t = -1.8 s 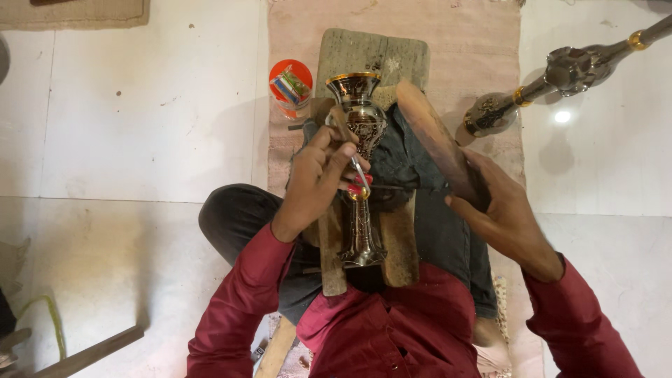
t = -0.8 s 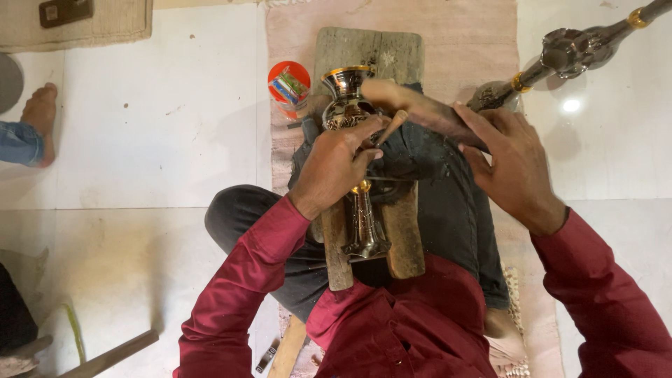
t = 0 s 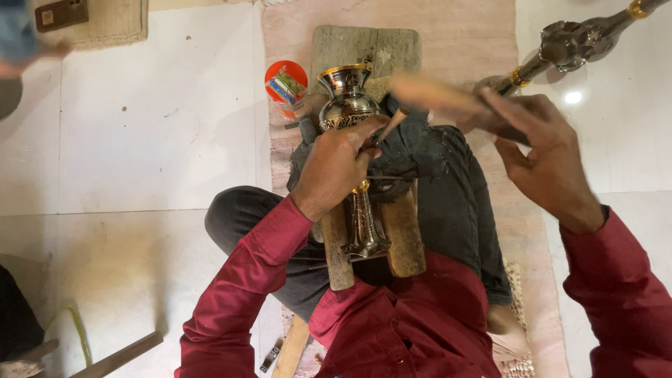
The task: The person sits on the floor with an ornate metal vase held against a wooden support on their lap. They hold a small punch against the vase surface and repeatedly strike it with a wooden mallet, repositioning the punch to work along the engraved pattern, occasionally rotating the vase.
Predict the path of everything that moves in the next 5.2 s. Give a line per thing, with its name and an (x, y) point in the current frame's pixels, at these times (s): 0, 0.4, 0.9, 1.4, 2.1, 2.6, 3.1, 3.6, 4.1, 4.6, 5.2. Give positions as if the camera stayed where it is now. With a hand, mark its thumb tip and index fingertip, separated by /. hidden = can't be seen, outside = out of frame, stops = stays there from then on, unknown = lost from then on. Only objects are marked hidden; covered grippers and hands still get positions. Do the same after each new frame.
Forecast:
wooden mallet: (462, 108) (458, 112) (461, 106) (492, 89) (509, 71) (460, 108) (466, 99) (481, 78) (462, 97) (466, 92) (477, 88)
right hand: (493, 140)/(486, 92) (499, 142)/(488, 95) (501, 139)/(497, 91) (504, 138)/(507, 86) (510, 134)/(510, 84) (519, 128)/(498, 85) (526, 115)/(508, 72) (522, 117)/(503, 74) (515, 117)/(496, 66) (519, 105)/(485, 68) (534, 95)/(485, 63)

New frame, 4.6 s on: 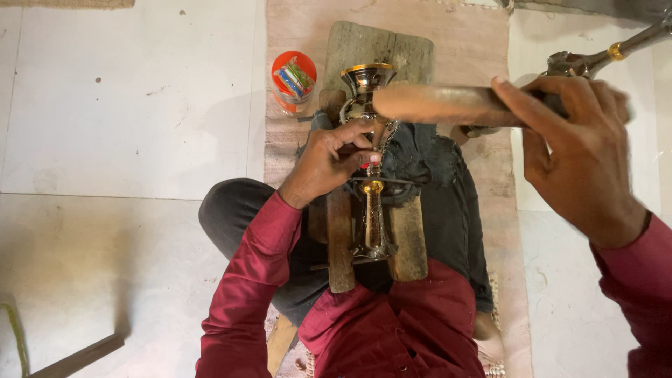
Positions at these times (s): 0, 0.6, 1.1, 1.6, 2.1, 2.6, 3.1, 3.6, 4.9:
wooden mallet: (478, 106) (485, 103) (469, 95) (464, 80) (463, 76) (451, 86) (444, 144) (358, 264) (375, 223)
small metal punch: (378, 136) (376, 139) (373, 140) (373, 141) (371, 143) (372, 143) (278, 146) (280, 145) (346, 242)
left hand: (375, 155)/(380, 124) (374, 157)/(379, 124) (375, 157)/(378, 124) (373, 158)/(378, 127) (373, 160)/(380, 130) (372, 158)/(376, 130) (303, 148)/(278, 120) (297, 147)/(281, 147) (353, 247)/(344, 242)
right hand: (524, 124)/(502, 85) (536, 116)/(498, 80) (522, 111)/(483, 72) (518, 102)/(484, 70) (506, 116)/(495, 63) (500, 116)/(467, 71) (473, 179)/(477, 145) (387, 262)/(377, 236) (389, 248)/(390, 227)

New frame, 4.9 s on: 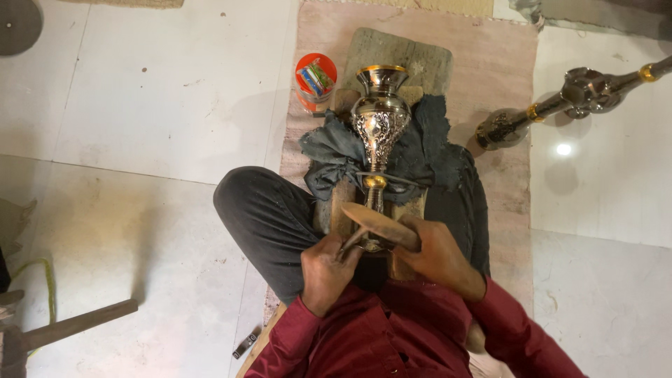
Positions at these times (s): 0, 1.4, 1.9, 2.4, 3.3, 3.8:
wooden mallet: (382, 226) (472, 155) (451, 136) (502, 113) (478, 133) (509, 125)
small metal punch: (352, 240) (362, 144) (408, 139) stops
left hand: (358, 247)/(349, 241) (372, 154)/(374, 134) (394, 159)/(416, 118) (393, 158)/(416, 119) stops
right hand: (393, 252)/(396, 231) (467, 205)/(485, 157) (468, 184)/(481, 133) (493, 166)/(514, 116) (505, 171)/(509, 122) (508, 170)/(520, 122)

